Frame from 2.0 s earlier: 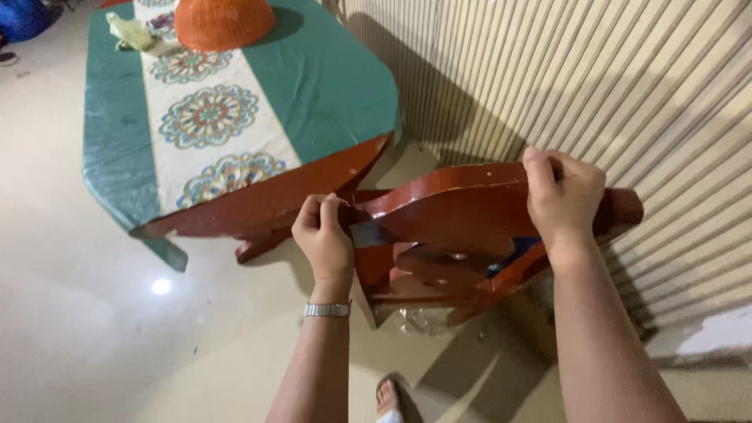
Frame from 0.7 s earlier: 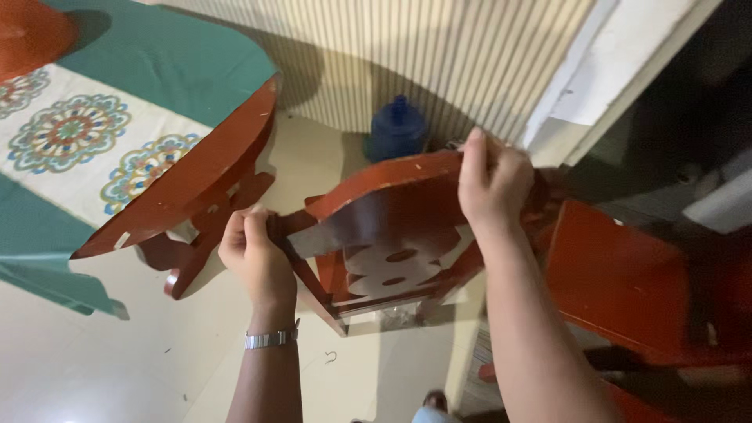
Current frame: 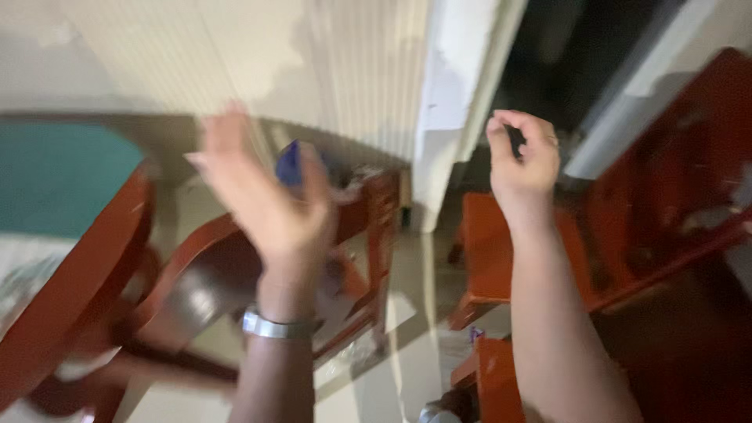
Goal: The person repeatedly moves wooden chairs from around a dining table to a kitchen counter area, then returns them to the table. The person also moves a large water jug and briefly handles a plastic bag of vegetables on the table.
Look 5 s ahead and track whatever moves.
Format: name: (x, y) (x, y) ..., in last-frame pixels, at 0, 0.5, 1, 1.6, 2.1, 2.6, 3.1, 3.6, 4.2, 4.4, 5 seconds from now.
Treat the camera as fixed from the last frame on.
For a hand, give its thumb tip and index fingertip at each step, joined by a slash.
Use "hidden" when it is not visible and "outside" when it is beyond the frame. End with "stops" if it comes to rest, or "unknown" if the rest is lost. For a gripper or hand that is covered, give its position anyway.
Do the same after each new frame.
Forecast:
red-brown wooden chair: (599, 235) (599, 235) (596, 205) (573, 190) (612, 171) stops
red-brown wooden chair: (517, 382) (517, 382) (517, 382) (517, 382) (517, 382) outside outside outside (743, 303) (728, 286) (732, 256)
left hand: (292, 144)/(231, 111) (596, 169)/(585, 99) (686, 230)/(720, 168) (598, 240)/(604, 177) (670, 268)/(695, 203) outside outside outside outside/(742, 193) outside/(738, 185) outside
right hand: (493, 125)/(497, 121) (675, 152)/outside (733, 184)/outside (672, 147)/(716, 126) outside outside outside outside outside outside outside

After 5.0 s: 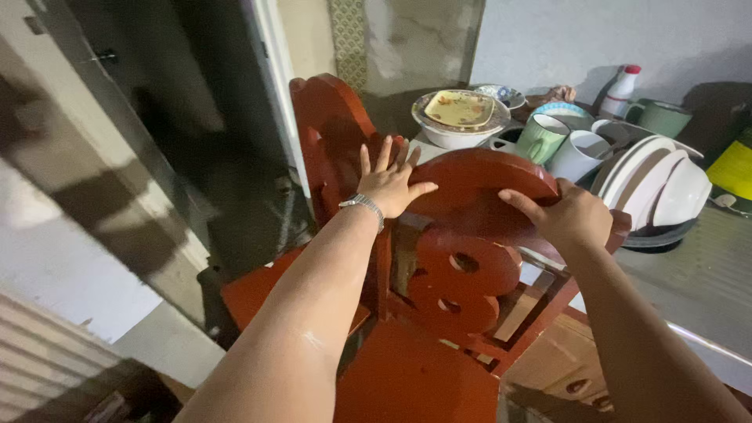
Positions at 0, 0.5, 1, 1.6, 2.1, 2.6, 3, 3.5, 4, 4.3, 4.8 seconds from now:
red-brown wooden chair: (449, 311) (462, 302) (484, 299) (504, 333) stops
red-brown wooden chair: outside outside outside outside outside outside outside outside (642, 415) (650, 386) (639, 401)
left hand: (433, 186)/(414, 147) (454, 182)/(424, 132) (476, 160)/(432, 125) (743, 208)/(691, 135) outside outside/(721, 245) outside/(666, 284) (690, 317)/(595, 261) (610, 231)/(560, 196) (647, 212)/(588, 180) (596, 263)/(585, 191)
right hand: (502, 197)/(546, 197) (509, 191)/(563, 197) (520, 184)/(575, 167) outside outside outside outside outside (714, 238)/outside (748, 227)/outside (727, 228)/outside

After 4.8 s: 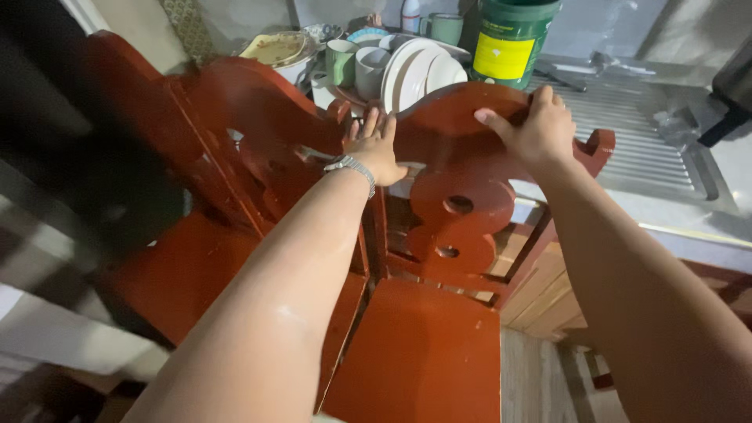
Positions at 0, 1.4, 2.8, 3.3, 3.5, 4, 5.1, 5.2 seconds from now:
red-brown wooden chair: (444, 270) (418, 308) stops
red-brown wooden chair: outside outside outside outside outside (658, 328) (650, 405) (650, 405)
left hand: (407, 171)/(390, 111) outside outside outside outside (669, 179)/(622, 128) (472, 390)/(410, 301) outside/(299, 399)
right hand: (478, 118)/(536, 102) outside outside outside outside (749, 153)/outside (510, 241)/(564, 125) (431, 295)/(473, 163)

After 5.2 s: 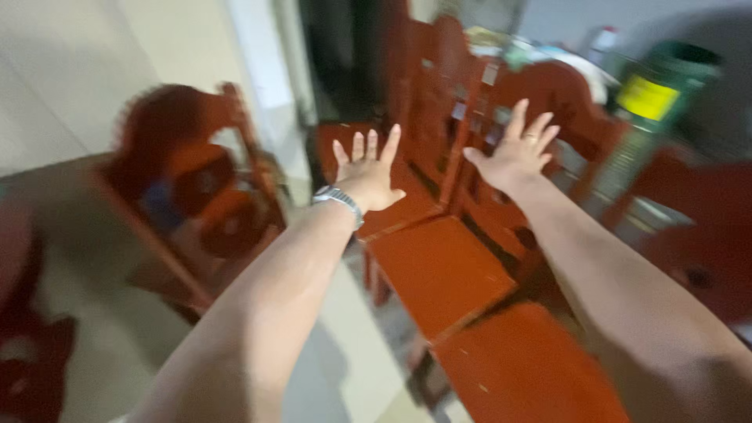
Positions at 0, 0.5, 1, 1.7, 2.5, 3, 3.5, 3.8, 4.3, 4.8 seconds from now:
red-brown wooden chair: (202, 211) (202, 211) (182, 225) (147, 254) (178, 383) outside outside outside outside outside
left hand: (403, 196)/(395, 125) (156, 131)/(112, 117) (177, 183)/(176, 173) (167, 219)/(175, 192) (205, 344)/(224, 300) outside outside outside outside unknown
right hand: (466, 156)/(526, 102) (186, 135)/(240, 117) (183, 153)/(191, 170) (188, 186)/(191, 202) (269, 296)/(251, 303) outside outside outside outside outside

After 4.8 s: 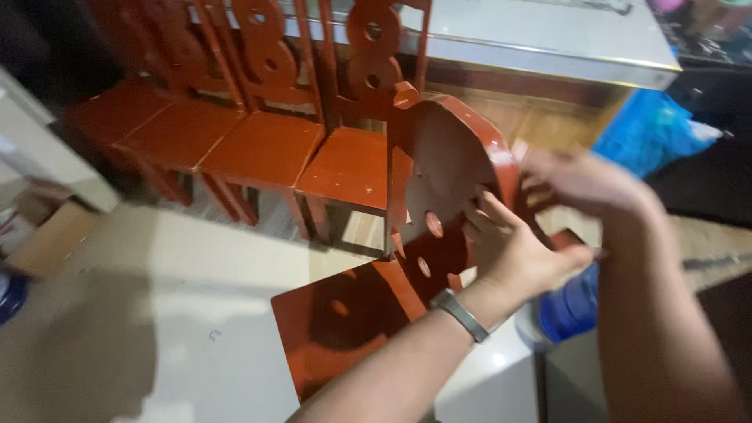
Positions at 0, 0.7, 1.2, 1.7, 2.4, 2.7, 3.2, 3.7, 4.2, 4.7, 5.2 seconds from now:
red-brown wooden chair: (417, 276) (401, 253) (406, 232) (417, 231) (464, 264) (458, 248) (481, 182) (490, 162) (482, 144) (481, 131) (480, 115)
left hand: (608, 245)/(494, 190) (426, 182)/(429, 112) (448, 144)/(457, 91) (467, 139)/(468, 98) (545, 176)/(567, 135) (543, 149)/(560, 115) (548, 75)/(552, 44) (552, 64)/(551, 32) (517, 52)/(515, 28) (518, 47)/(512, 23) (491, 26)/(499, 8)
right hand: (532, 154)/(520, 173) (481, 96)/(507, 132) (470, 86)/(480, 112) (482, 88)/(495, 112) (577, 129)/(585, 161) (573, 105)/(575, 135) (601, 46)/(608, 51) (595, 32)/(597, 43) (547, 35)/(551, 29) (545, 20)/(551, 23) (531, 2)/(538, 5)

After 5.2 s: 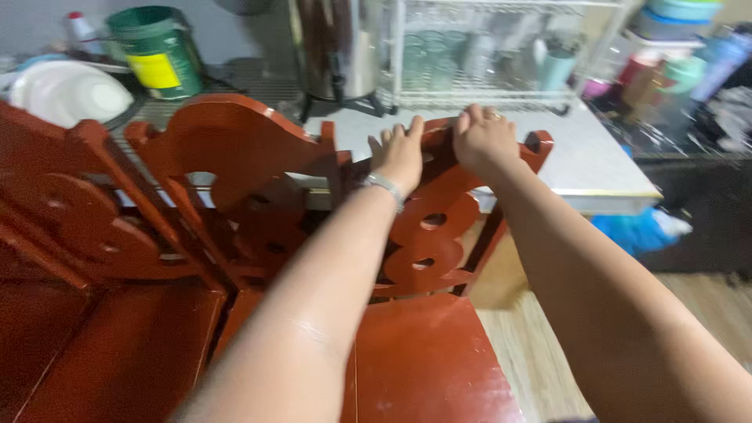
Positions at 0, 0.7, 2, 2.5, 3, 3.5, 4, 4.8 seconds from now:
red-brown wooden chair: (423, 282) (453, 299) hidden hidden hidden hidden hidden hidden
left hand: (409, 151)/(416, 123) (413, 179)/(378, 125) outside outside outside outside outside unknown
right hand: (463, 117)/(470, 115) (368, 111)/(380, 86) outside outside outside outside outside unknown

